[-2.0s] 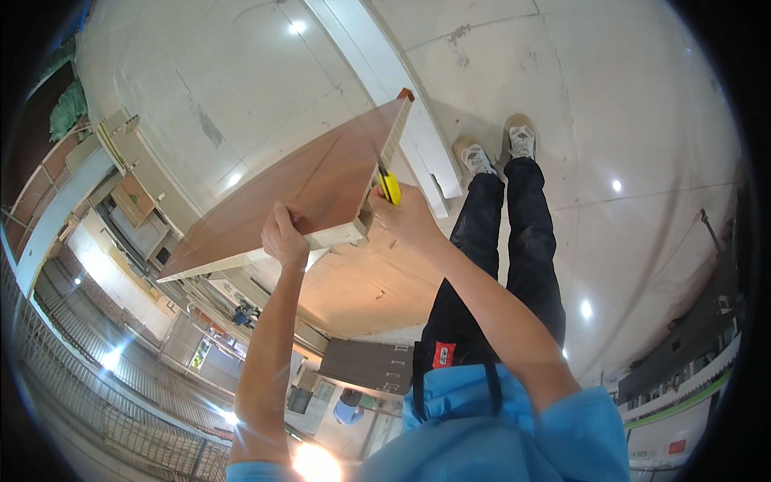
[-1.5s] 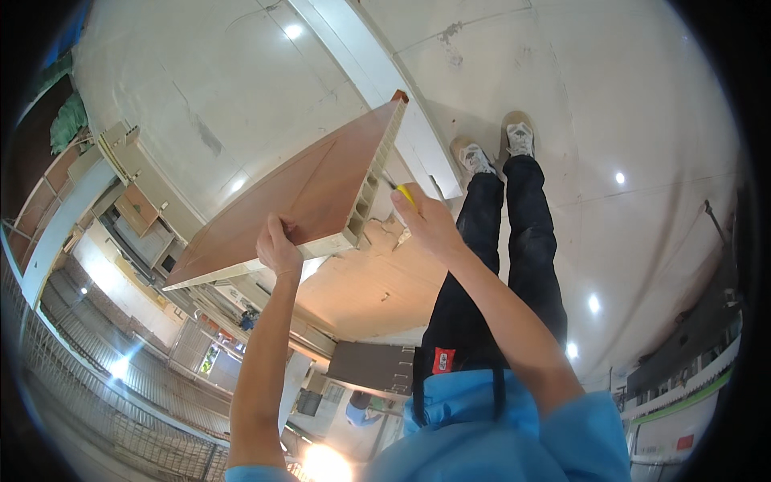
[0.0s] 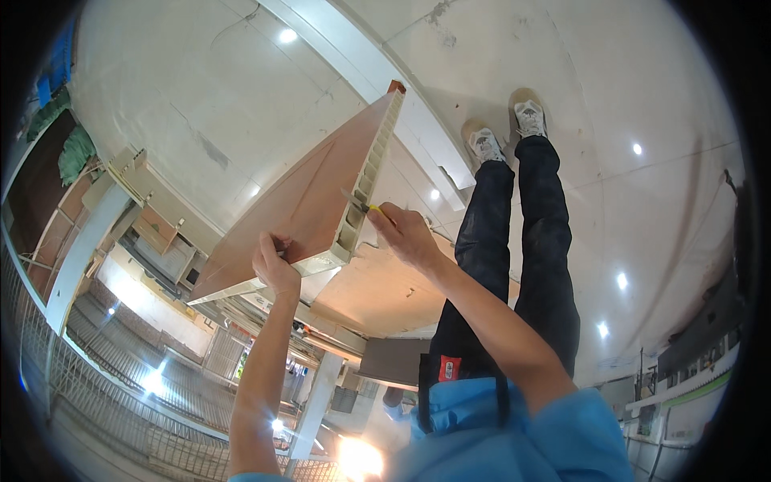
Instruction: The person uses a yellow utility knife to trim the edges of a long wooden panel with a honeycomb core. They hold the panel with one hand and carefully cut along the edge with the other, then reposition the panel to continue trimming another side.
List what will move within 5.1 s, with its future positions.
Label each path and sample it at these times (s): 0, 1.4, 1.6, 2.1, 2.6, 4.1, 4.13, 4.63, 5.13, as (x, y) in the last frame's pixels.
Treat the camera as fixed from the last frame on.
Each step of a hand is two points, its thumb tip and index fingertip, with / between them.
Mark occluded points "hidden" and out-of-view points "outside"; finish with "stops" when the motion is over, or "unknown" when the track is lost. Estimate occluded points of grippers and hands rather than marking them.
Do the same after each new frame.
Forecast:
yellow utility knife: (375, 212) (374, 212) (375, 211) (380, 190) (379, 194) (485, 181) (490, 181) (568, 155) (562, 239)
left hand: (263, 234)/(285, 240) (261, 233)/(284, 239) (263, 233)/(285, 239) (261, 232)/(283, 238) (259, 233)/(281, 240) (273, 219)/(293, 223) (273, 218)/(292, 221) (254, 220)/(263, 205) (428, 267)/(433, 255)
right hand: (370, 210)/(386, 226) (368, 213)/(383, 229) (368, 211)/(385, 228) (370, 190)/(384, 207) (371, 194)/(384, 210) (479, 190)/(473, 162) (483, 192)/(478, 165) (561, 163)/(549, 136) (537, 233)/(529, 189)

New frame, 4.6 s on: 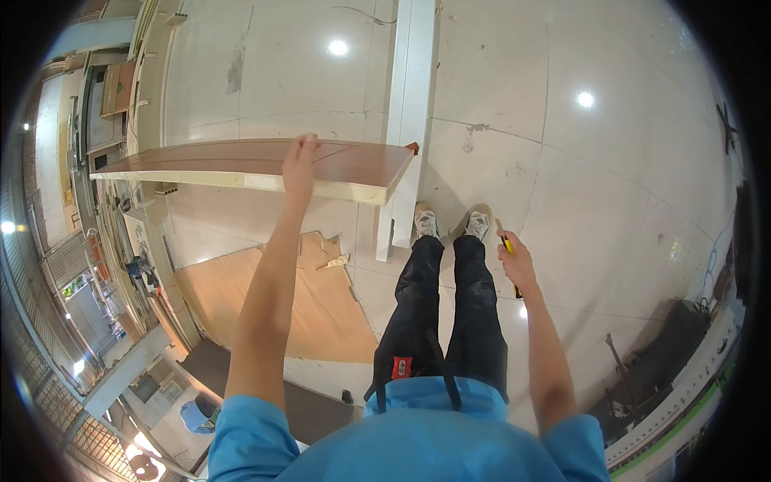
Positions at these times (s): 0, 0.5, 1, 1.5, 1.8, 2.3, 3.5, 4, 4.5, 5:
yellow utility knife: (507, 246) (494, 280) (392, 306) (231, 276) (181, 244) (140, 215) (101, 192) (98, 179) stops
left hand: (310, 138)/(315, 137) (403, 256)/(403, 254) (344, 296)/(351, 292) (230, 273)/(232, 268) (171, 277)/(176, 273) (219, 310)/(221, 311) (131, 258)/(135, 257) (128, 219)/(131, 221) (111, 189)/(113, 188) (100, 179)/(102, 177)
right hand: (502, 248)/(501, 231) (484, 267)/(486, 244) (373, 317)/(366, 289) (229, 289)/(239, 283) (175, 247)/(182, 244) (139, 219)/(140, 216) (101, 192)/(103, 193) (98, 177)/(101, 174) stops

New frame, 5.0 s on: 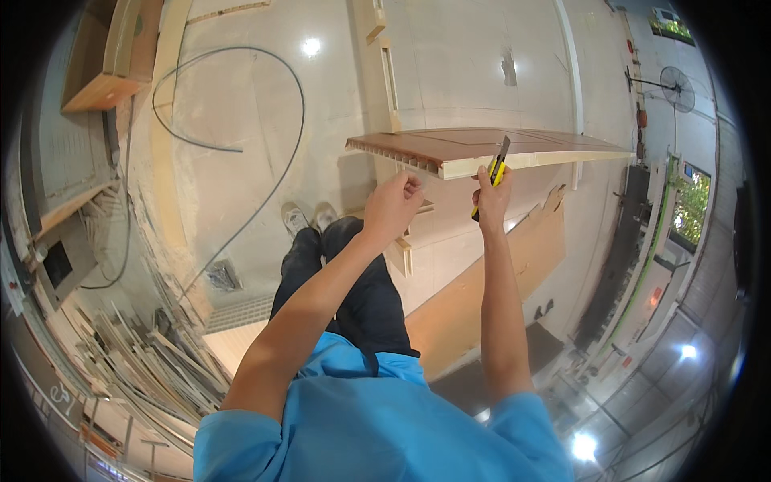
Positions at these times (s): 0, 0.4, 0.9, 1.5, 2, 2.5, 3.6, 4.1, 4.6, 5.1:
yellow utility knife: (495, 174) (489, 177) (485, 176) (440, 207) (440, 208) (440, 207) (434, 205) (433, 210) (435, 210) (405, 225)
left hand: (421, 192)/(415, 186) (416, 178)/(412, 169) (427, 174)/(421, 173) (424, 172)/(423, 168) (424, 171)/(423, 166) (425, 171)/(424, 166) (425, 171)/(424, 166) (381, 172)/(374, 174) (306, 211)/(297, 214) (218, 243)/(212, 243)
right hand: (482, 168)/(492, 168) (476, 170)/(485, 169) (473, 173)/(483, 171) (437, 215)/(438, 200) (437, 215)/(440, 202) (436, 215)/(440, 202) (428, 214)/(433, 200) (429, 215)/(432, 205) (431, 215)/(432, 209) (397, 217)/(407, 213)

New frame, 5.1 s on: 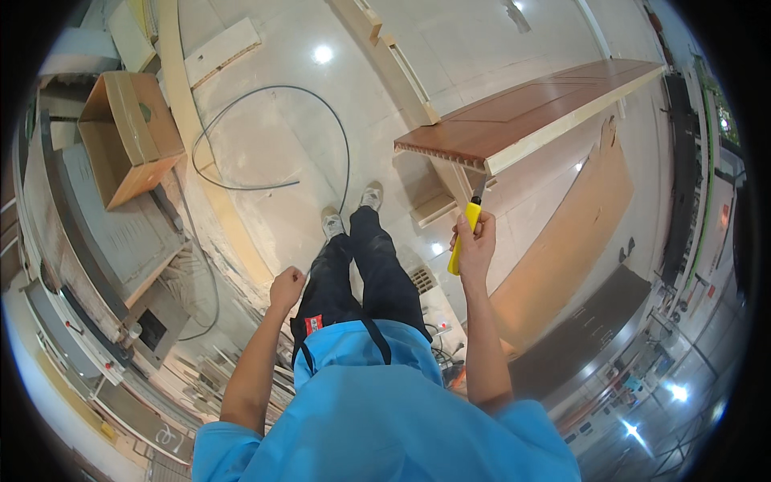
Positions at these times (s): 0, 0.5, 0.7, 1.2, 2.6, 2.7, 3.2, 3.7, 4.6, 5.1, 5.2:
yellow utility knife: (469, 223) (436, 222) (424, 206) (392, 156) (368, 101) (379, 104) (400, 117) (405, 113) (435, 106) (470, 100) (449, 108)
left hand: (304, 276)/(299, 277) (306, 220)/(301, 225) (298, 181)/(294, 186) (268, 63)/(262, 68) (519, 163)/(510, 149) (519, 151)/(520, 144) (538, 153)/(541, 142) (523, 142)/(535, 142) (512, 171)/(501, 157) (513, 164)/(508, 158) (518, 165)/(512, 158)
right hand: (459, 217)/(468, 210) (429, 217)/(436, 204) (416, 204)/(427, 184) (383, 149)/(413, 138) (372, 126)/(373, 128) (383, 128)/(383, 130) (395, 135)/(394, 135) (402, 131)/(402, 133) (449, 141)/(444, 150) (500, 139)/(502, 158) (438, 138)/(443, 142)

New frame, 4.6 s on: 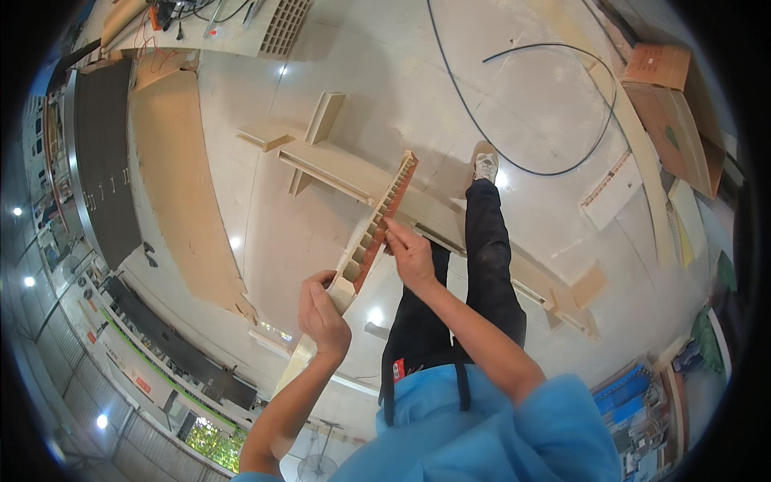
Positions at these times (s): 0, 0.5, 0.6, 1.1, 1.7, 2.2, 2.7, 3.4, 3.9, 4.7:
yellow utility knife: (424, 257) (418, 326) (419, 280) (415, 179) hidden hidden hidden (383, 278) (365, 256) (398, 276)
thin reddish-brown veneer strip: (381, 234) (381, 234) (381, 234) (381, 234) (381, 234) (381, 234) (381, 234) (381, 234) (381, 234) (393, 205)
left hand: (314, 285)/(332, 276) (317, 286)/(324, 278) (312, 289)/(319, 282) (270, 333)/(294, 324) (327, 299)/(326, 292) (311, 281)/(328, 273) (311, 277)/(328, 270) (314, 272)/(327, 267) (313, 274)/(328, 267) (308, 284)/(325, 276)
right hand: (388, 234)/(384, 217) (359, 313)/(340, 299) (408, 242)/(399, 238) (417, 169)/(414, 166) (406, 192)/(403, 185) (380, 243)/(375, 231) (387, 253)/(381, 235) (361, 271)/(360, 246) (356, 274)/(356, 272) (371, 248)/(372, 253)

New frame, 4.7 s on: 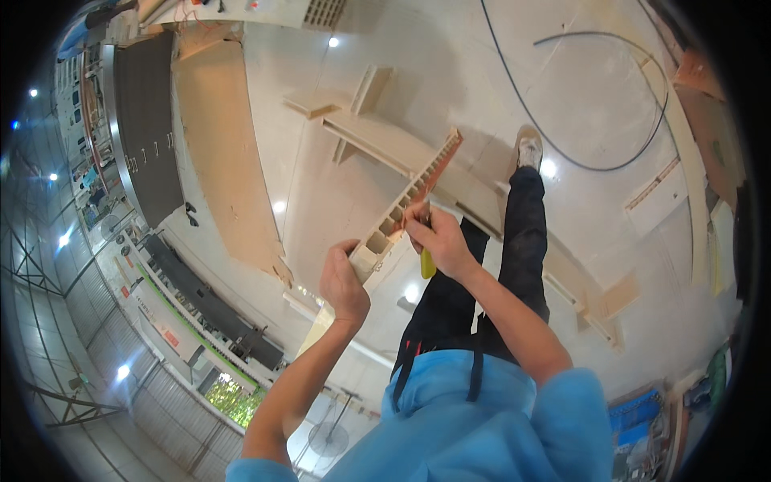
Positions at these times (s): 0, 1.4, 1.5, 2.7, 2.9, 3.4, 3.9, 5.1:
yellow utility knife: (426, 253) (475, 288) (471, 297) (421, 262) (431, 233) (436, 254) (399, 269) (438, 230)
thin reddish-brown veneer strip: (431, 181) (513, 111) stops
left hand: (335, 251)/(355, 244) (347, 247)/(361, 241) (349, 244)/(361, 238) (350, 255)/(349, 251) (348, 263)/(347, 257) (349, 265)/(348, 261) (344, 256)/(340, 254) (336, 275)/(336, 270)
right hand: (402, 221)/(403, 227) (472, 231)/(471, 240) (460, 246)/(460, 257) (404, 269)/(424, 246) (418, 240)/(439, 223) (420, 261)/(438, 243) (390, 278)/(405, 257) (422, 238)/(441, 221)

